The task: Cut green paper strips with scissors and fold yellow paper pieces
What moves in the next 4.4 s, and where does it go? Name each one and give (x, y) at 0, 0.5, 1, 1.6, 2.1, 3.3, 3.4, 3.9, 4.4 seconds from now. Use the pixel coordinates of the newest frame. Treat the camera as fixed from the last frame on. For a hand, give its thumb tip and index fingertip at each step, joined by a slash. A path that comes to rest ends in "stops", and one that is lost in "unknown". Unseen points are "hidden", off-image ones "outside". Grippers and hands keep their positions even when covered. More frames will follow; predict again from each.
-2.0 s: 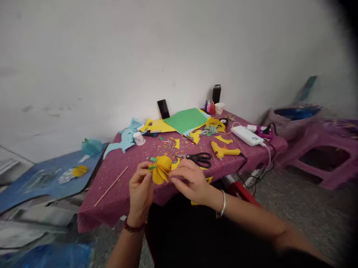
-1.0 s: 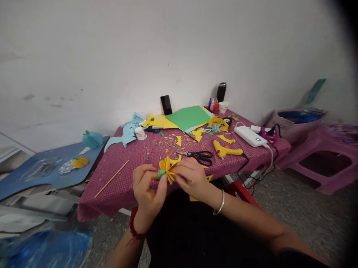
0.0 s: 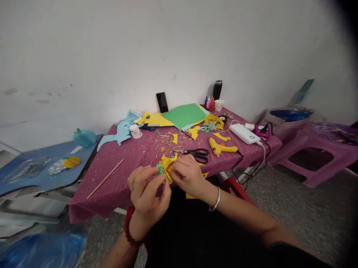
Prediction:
left hand: (162, 179)/(164, 176) (159, 174)/(168, 170) (160, 185)/(165, 182) (167, 183)/(165, 188) (161, 173)/(161, 178) (163, 175)/(163, 182) (162, 176)/(163, 184) (163, 174)/(158, 169) (163, 173)/(169, 170)

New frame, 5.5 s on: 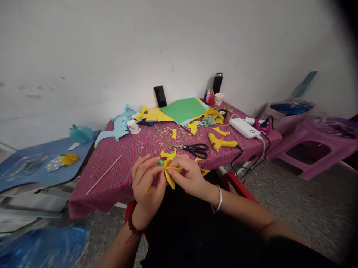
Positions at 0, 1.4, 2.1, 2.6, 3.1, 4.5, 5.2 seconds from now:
left hand: (161, 170)/(164, 170) (162, 172)/(166, 171) (161, 169)/(165, 171) (157, 168)/(161, 169) (116, 159)/(114, 155) (163, 174)/(166, 181) (163, 171)/(163, 177)
right hand: (169, 168)/(170, 175) (170, 171)/(171, 174) (170, 176)/(168, 174) (169, 171)/(171, 178) (175, 165)/(175, 168) (174, 171)/(171, 176) (172, 166)/(170, 165)

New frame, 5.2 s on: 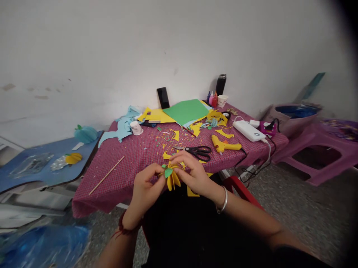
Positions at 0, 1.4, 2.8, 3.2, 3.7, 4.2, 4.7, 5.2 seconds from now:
yellow paper pumpkin with green leaves: (171, 176) (169, 164) (117, 140) (124, 137) (136, 135) (140, 132) (147, 132) (148, 130)
left hand: (165, 174)/(165, 180) (167, 170)/(165, 175) (111, 144)/(115, 141) (118, 140)/(121, 140) (129, 138)/(135, 138) (133, 135)/(138, 135) (139, 138)/(143, 137) (139, 136)/(143, 136)
right hand: (175, 169)/(173, 168) (175, 167)/(173, 169) (125, 136)/(122, 136) (130, 132)/(130, 134) (139, 129)/(140, 133) (147, 129)/(147, 130) (154, 126)/(146, 122) (156, 123)/(148, 118)

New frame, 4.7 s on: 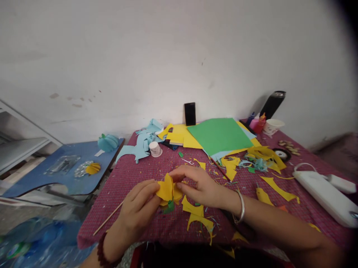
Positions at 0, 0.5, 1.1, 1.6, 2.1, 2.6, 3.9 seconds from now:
yellow paper pumpkin with green leaves: (168, 193) (170, 191) (172, 191) (171, 191) (174, 193) (175, 199) (156, 197)
left hand: (157, 198)/(161, 199) (156, 194)/(162, 198) (161, 193)/(167, 197) (163, 193)/(168, 195) (163, 195)/(169, 197) (163, 203)/(168, 204) (147, 201)/(151, 205)
right hand: (179, 184)/(169, 179) (182, 182)/(173, 174) (181, 183)/(172, 176) (179, 182)/(177, 185) (178, 187)/(178, 191) (174, 194)/(173, 194) (157, 190)/(160, 196)

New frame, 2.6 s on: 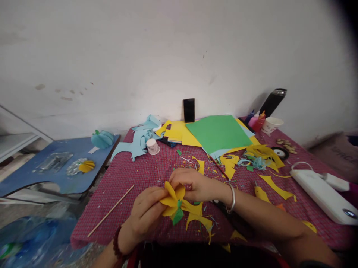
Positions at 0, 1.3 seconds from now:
yellow paper pumpkin with green leaves: (175, 202) (154, 200)
left hand: (162, 206)/(168, 207) (145, 204)/(149, 208)
right hand: (174, 196)/(172, 197) (155, 193)/(159, 197)

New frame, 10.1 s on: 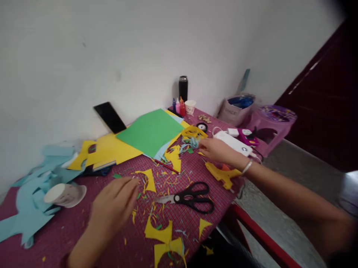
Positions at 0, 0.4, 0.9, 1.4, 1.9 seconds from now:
stack of green, blue and yellow paper sheets: (152, 132) (152, 131) (154, 127) (148, 121) (147, 122)
left hand: (137, 194)/(141, 185) (146, 155)/(150, 153) (143, 145)/(142, 149) (142, 140)/(142, 141) (142, 140)/(141, 140)
right hand: (200, 150)/(201, 152) (179, 150)/(176, 151) (179, 148)/(177, 149) (172, 145)/(170, 144) (162, 151)/(156, 153)

